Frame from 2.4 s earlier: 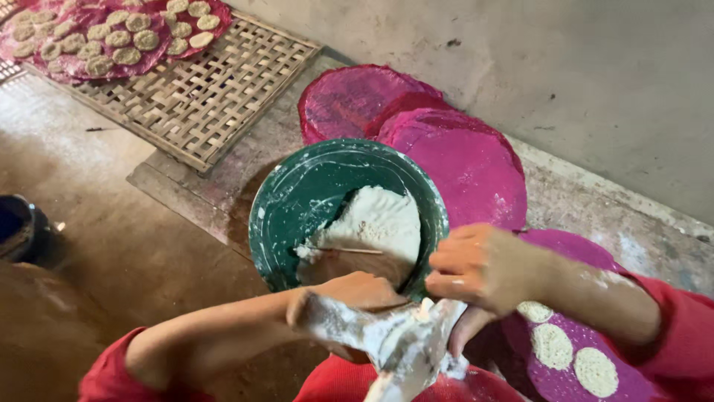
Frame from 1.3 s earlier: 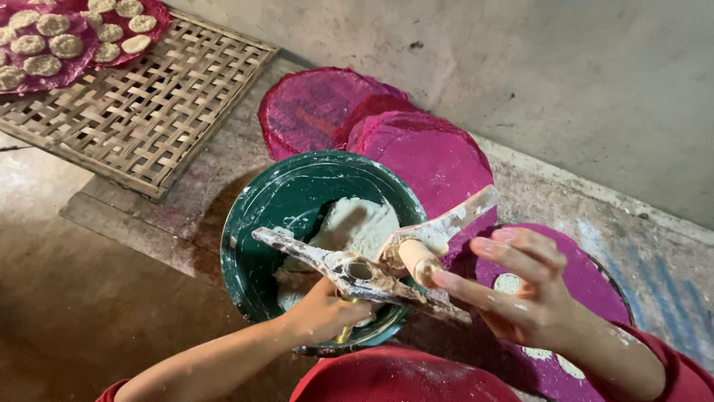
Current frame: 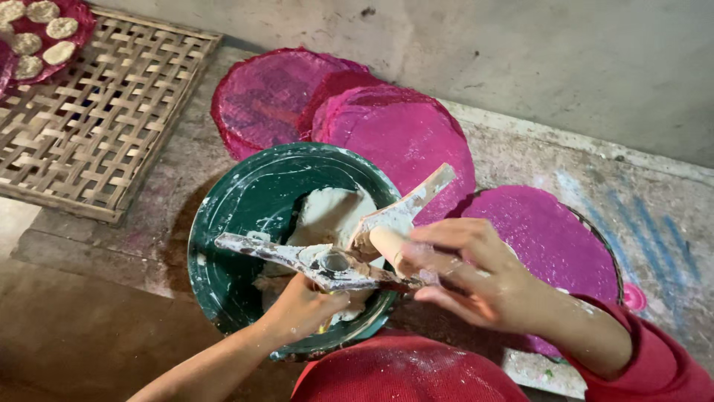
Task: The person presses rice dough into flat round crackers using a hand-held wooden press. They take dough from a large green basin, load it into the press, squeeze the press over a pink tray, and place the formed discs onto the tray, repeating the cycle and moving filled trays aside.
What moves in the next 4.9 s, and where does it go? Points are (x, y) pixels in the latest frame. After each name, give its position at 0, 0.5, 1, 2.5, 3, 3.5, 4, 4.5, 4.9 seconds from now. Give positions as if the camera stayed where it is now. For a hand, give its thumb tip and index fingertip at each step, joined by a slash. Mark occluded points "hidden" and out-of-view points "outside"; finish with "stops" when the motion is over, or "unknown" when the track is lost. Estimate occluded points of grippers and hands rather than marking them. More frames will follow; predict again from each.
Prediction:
wooden press base with brass barrel: (332, 265) (327, 266) (338, 270) (246, 282) (238, 288) (236, 288) (220, 282) (219, 308) (231, 308)
wooden press plunger: (382, 229) (380, 229) (390, 227) (265, 223) (257, 226) (257, 225) (220, 214) (202, 243) (223, 244)
small pressed dough disc: (502, 263) (502, 263) (502, 263) (483, 261) (502, 256) (513, 247) (528, 200) hidden hidden
left hand: (348, 294)/(356, 280) (347, 295)/(351, 279) (359, 295)/(363, 280) (267, 279)/(262, 267) (263, 283)/(254, 272) (264, 284)/(251, 272) (255, 283)/(241, 269) (248, 293)/(231, 283) (258, 287)/(230, 275)
right hand: (426, 290)/(406, 261) (438, 278)/(422, 258) (427, 280)/(433, 248) (484, 271)/(494, 255) (508, 256)/(505, 243) (513, 250)/(510, 240) (570, 249)/(563, 224) (343, 156)/(328, 119) (294, 211)/(286, 172)

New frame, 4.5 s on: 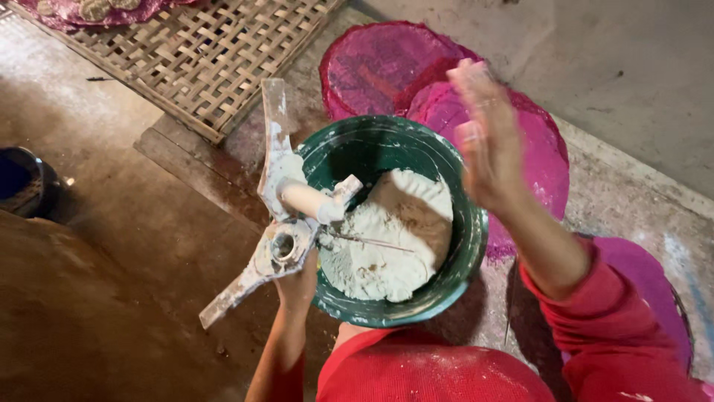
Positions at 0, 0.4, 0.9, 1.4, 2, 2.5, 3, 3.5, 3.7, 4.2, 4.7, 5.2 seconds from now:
wooden press base with brass barrel: (282, 247) (293, 251) (297, 246) (297, 244) (344, 240) (314, 213) (328, 195) (352, 217) (345, 224) (336, 225) (294, 208) (314, 197)
wooden press plunger: (286, 184) (303, 191) (302, 183) (300, 181) (375, 180) (334, 151) (328, 115) (383, 155) (395, 194) (392, 180) (318, 143) (321, 115)
thin wooden spatula: (368, 241) (368, 241) (366, 248) (364, 255) (416, 225) (388, 205) (395, 183) (402, 210) (400, 212) (394, 218) (362, 192) (364, 181)
scoop of white dough: hidden hidden hidden hidden (382, 225) (321, 204) (345, 186) (373, 209) (370, 224) (357, 223) (310, 200) (335, 186)
left hand: (310, 243)/(299, 229) (321, 241)/(300, 221) (324, 236)/(305, 219) (322, 231)/(294, 207) (365, 236)/(359, 204) (347, 210)/(338, 188) (345, 191)/(337, 169) (355, 200)/(343, 158) (381, 239)/(380, 202) (367, 235)/(361, 192) (329, 200)/(303, 164) (332, 192)/(317, 157)
right hand: (447, 142)/(446, 99) (369, 182)/(373, 143) (382, 237)/(386, 228) (397, 264)/(381, 256) (447, 229)/(444, 225) (447, 229)/(432, 209) (417, 218)/(404, 196) (417, 216)/(411, 213) (403, 241)/(398, 231) (435, 217)/(429, 211) (417, 219)/(405, 204) (398, 212)/(382, 191)

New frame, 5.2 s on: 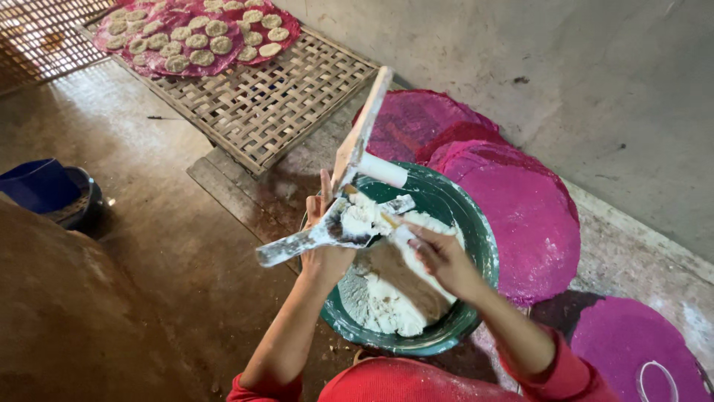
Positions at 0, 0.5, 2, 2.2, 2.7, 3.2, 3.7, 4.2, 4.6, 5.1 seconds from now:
wooden press base with brass barrel: (340, 226) (313, 231) outside outside outside outside outside outside outside outside
wooden press plunger: (355, 156) (378, 185) outside outside outside outside outside outside outside outside
thin wooden spatula: (385, 218) (438, 174) (379, 268) stops
white plastic ring: hidden hidden (648, 381) (648, 381) (648, 381) (648, 381) (648, 381) (635, 360) (693, 377) outside
round magenta mesh sheet: (638, 366) (638, 366) (638, 366) (638, 366) (606, 390) (613, 396) (604, 389) (583, 371) (607, 376) (609, 368)
scoop of white dough: (359, 219) (312, 226) hidden hidden hidden hidden hidden hidden hidden hidden
left hand: (356, 224)/(347, 191) (332, 260)/(337, 234) outside outside (566, 339)/(541, 308) (553, 333)/(542, 300) (549, 334)/(540, 303) (516, 342)/(513, 314) (526, 339)/(513, 320) (526, 326)/(511, 302)
right hand: (414, 249)/(401, 228) (474, 193)/(461, 169) outside outside outside outside outside outside outside outside

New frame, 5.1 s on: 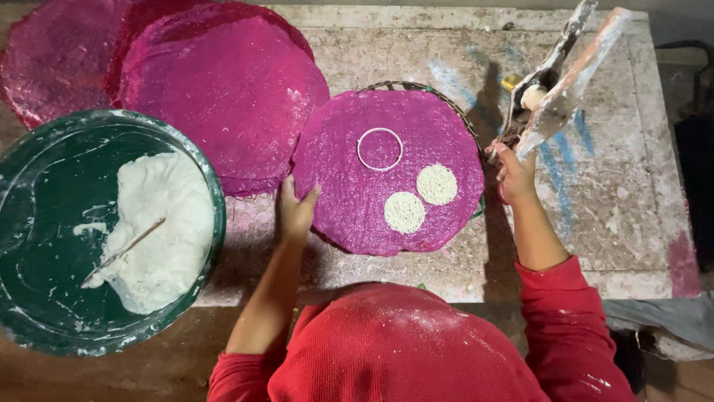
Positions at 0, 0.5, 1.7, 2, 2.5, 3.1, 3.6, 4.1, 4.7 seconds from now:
wooden press base with brass barrel: (522, 95) (534, 100) (556, 174) (457, 187) (383, 229) (372, 217) (349, 209) (363, 201) (402, 178)
wooden press plunger: (556, 103) (572, 101) (600, 218) (511, 193) (409, 202) (395, 201) (373, 196) (387, 186) (448, 177)
white plastic ring: (379, 148) (379, 148) (362, 220) stops
round magenta mesh sheet: (388, 172) (376, 189) stops
left hand: (319, 186)/(301, 172) (321, 207)/(285, 188) (345, 217)/(345, 198) (352, 191)/(348, 172) (303, 168)/(317, 155) (302, 162)/(310, 161) (280, 150)/(291, 152) (294, 142)/(308, 143) (350, 216)/(345, 176)
right hand: (497, 136)/(504, 123) (500, 149)/(512, 132) (521, 245)/(532, 208) (502, 261)/(471, 236) (455, 216)/(455, 259) (425, 215)/(449, 237) (404, 213)/(421, 237) (422, 202)/(436, 229) (463, 215)/(448, 220)

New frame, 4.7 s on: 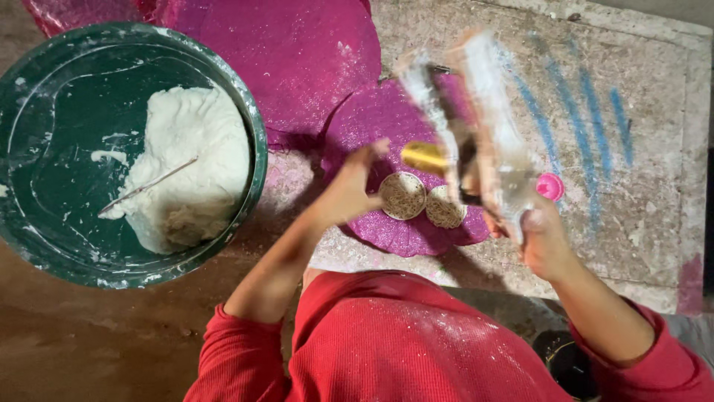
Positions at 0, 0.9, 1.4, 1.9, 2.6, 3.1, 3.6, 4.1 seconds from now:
wooden press base with brass barrel: (452, 156) (496, 152) (373, 143) (388, 141) (397, 138) (408, 111) (290, 272) (64, 246)
wooden press plunger: (502, 162) (543, 150) (388, 124) (402, 122) (408, 120) (423, 100) (361, 307) (257, 287)
white plastic ring: (402, 195) (377, 153) stops
left hand: (389, 187)/(389, 145) (393, 163)/(381, 107) (270, 78)/(307, 89) (301, 81)/(327, 94) (305, 80)/(331, 92) (351, 91)/(373, 107) (333, 260)/(372, 237) (111, 255)/(130, 254)
right hand: (516, 202)/(490, 206) (561, 197)/(504, 199) (426, 136)/(439, 162) (434, 133)/(457, 151) (437, 129)/(457, 148) (456, 119)/(465, 140) (410, 288)/(401, 212) (274, 255)/(280, 228)

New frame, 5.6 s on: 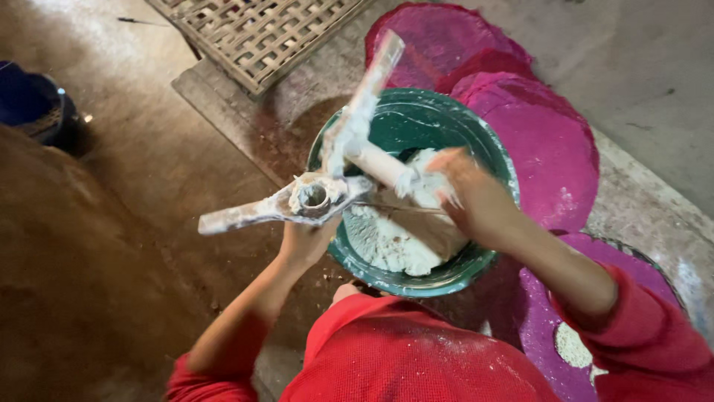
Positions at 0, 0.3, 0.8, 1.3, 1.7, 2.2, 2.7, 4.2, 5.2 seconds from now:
wooden press base with brass barrel: (312, 198) (318, 200) (322, 196) (347, 197) (375, 216) (378, 207) (370, 204) (464, 242) (625, 344)
wooden press plunger: (351, 140) (334, 139) (338, 134) (375, 140) (440, 187) (432, 179) (426, 162) (588, 236) (713, 360)
thin wooden spatula: (402, 208) (383, 197) (384, 210) (457, 215) (409, 225) (404, 215) (403, 206) (388, 224) (388, 224)
scoop of white dough: hidden hidden hidden (421, 202) (398, 214) (395, 202) (390, 196) (468, 239) hidden
left hand: (342, 209)/(335, 186) (349, 194)/(326, 167) (348, 189)/(329, 165) (366, 201)/(360, 164) (406, 230)/(406, 195) (408, 221)/(409, 187) (394, 220)/(390, 164) (479, 284)/(498, 245) (648, 267)/outside
right hand: (438, 205)/(433, 181) (409, 204)/(409, 200) (401, 225)/(402, 218) (491, 228)/(473, 223) (435, 237)/(430, 229) (443, 230)/(439, 223) (441, 229)/(434, 215) (665, 239)/(605, 177) outside/(634, 389)

